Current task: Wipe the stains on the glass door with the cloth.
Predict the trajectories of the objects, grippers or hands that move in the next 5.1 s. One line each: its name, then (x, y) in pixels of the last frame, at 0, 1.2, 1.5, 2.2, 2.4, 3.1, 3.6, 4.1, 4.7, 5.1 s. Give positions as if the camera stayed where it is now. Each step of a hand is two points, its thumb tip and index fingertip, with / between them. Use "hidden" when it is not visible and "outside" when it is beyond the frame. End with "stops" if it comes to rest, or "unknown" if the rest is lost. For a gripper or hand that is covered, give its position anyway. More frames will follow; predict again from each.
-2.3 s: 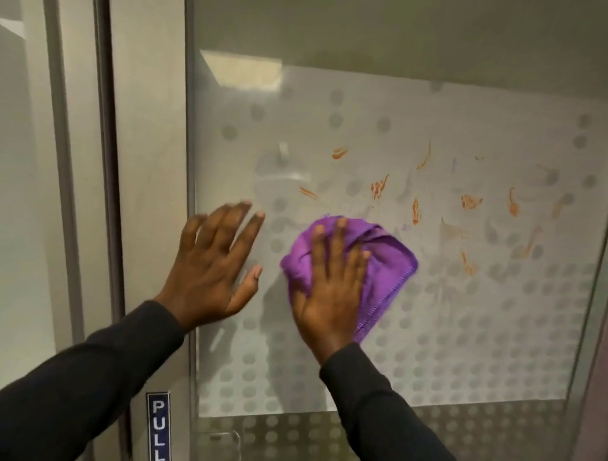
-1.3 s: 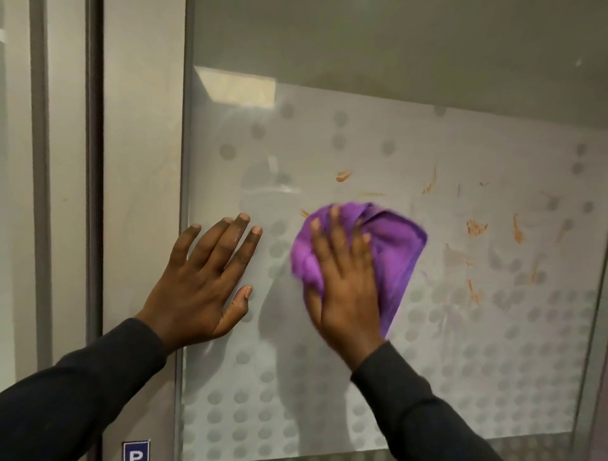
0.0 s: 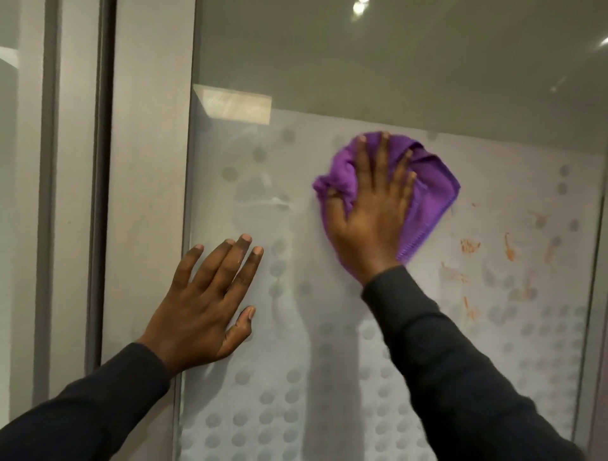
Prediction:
purple microfiber cloth: (389, 195) (364, 176) (294, 307) (306, 280) (291, 449) (401, 378) (526, 299) (473, 238) (449, 247) (468, 280)
left hand: (249, 303)/(251, 246) (254, 299)/(247, 243) (249, 299)/(240, 237) (252, 296)/(242, 236) (279, 306)/(276, 243) (395, 282)/(392, 227) stops
right hand: (330, 183)/(367, 138) (327, 206)/(317, 160) (249, 357)/(237, 303) (273, 324)/(250, 289) outside (368, 404)/(362, 359) (479, 288)/(517, 251) (433, 250)/(441, 208) (409, 263)/(416, 217) (423, 283)/(438, 242)

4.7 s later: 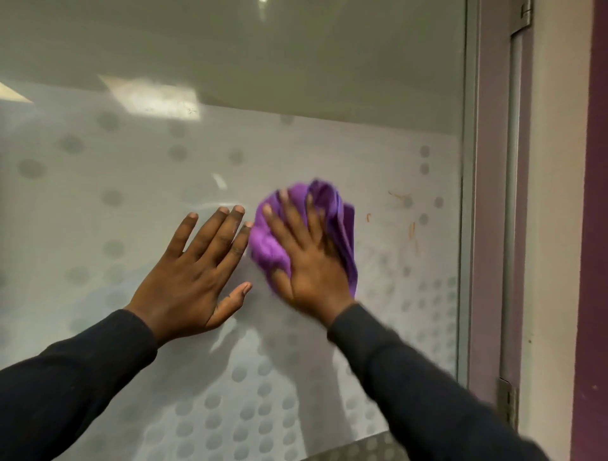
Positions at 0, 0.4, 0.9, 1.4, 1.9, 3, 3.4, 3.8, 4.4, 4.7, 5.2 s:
purple microfiber cloth: (306, 233) (327, 265) (329, 186) (382, 245) (435, 239) (331, 366) (428, 249) (332, 388) (431, 245) (434, 246) (373, 233)
right hand: (266, 253)/(272, 205) (283, 273)/(299, 229) (292, 202)/(298, 157) (344, 220)/(382, 197) (403, 216)/(436, 197) (282, 341)/(332, 317) (388, 227)/(424, 208) (285, 359)/(338, 339) (426, 245)/(438, 211) (458, 221)/(447, 209) (365, 229)/(388, 201)

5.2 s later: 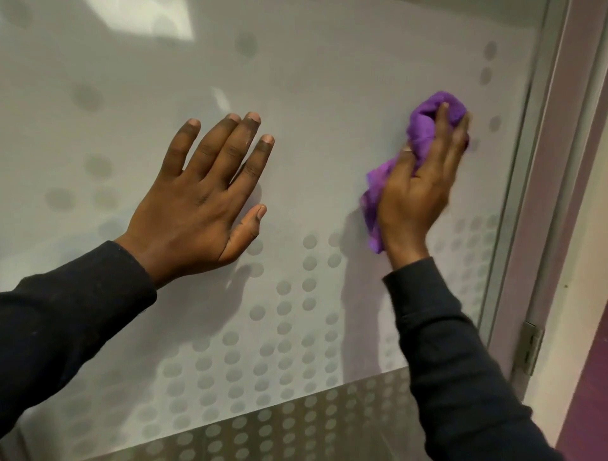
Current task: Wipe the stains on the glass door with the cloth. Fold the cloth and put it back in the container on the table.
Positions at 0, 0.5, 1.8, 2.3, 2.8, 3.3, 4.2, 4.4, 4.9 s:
purple microfiber cloth: (418, 157) (450, 208) (343, 327) (272, 65) (24, 226) (149, 459) outside hidden hidden
left hand: (262, 198)/(261, 127) (248, 198)/(259, 130) (247, 200)/(259, 131) (32, 188)/(4, 87) outside outside outside outside unknown
right hand: (409, 151)/(442, 114) (441, 211)/(456, 166) (328, 323)/(360, 291) (253, 86)/(260, 5) (39, 262)/outside outside outside unknown

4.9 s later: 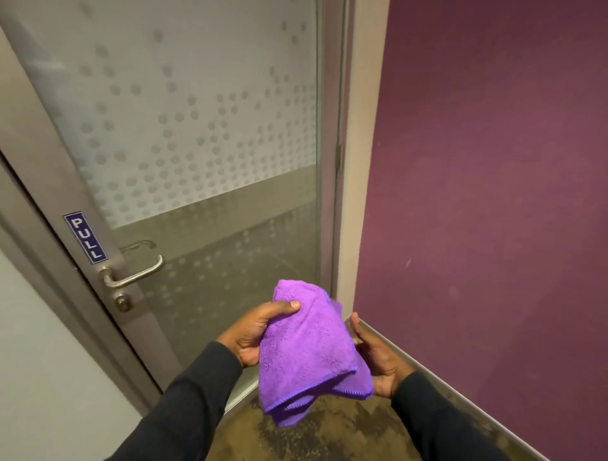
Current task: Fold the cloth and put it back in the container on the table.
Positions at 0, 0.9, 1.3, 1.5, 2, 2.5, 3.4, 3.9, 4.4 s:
purple microfiber cloth: (309, 352) outside hidden hidden hidden hidden hidden hidden hidden
left hand: (305, 314)/(312, 316) outside unknown
right hand: (335, 320)/(310, 337) outside unknown

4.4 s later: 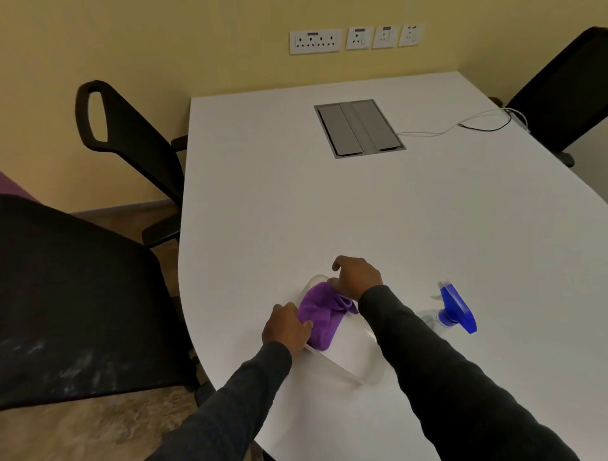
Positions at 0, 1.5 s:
blue spray bottle: (447, 316) (437, 299)
left hand: (311, 316)/(295, 309) (354, 367)/(344, 358)
right hand: (329, 278)/(336, 268) (453, 310)/(463, 290)

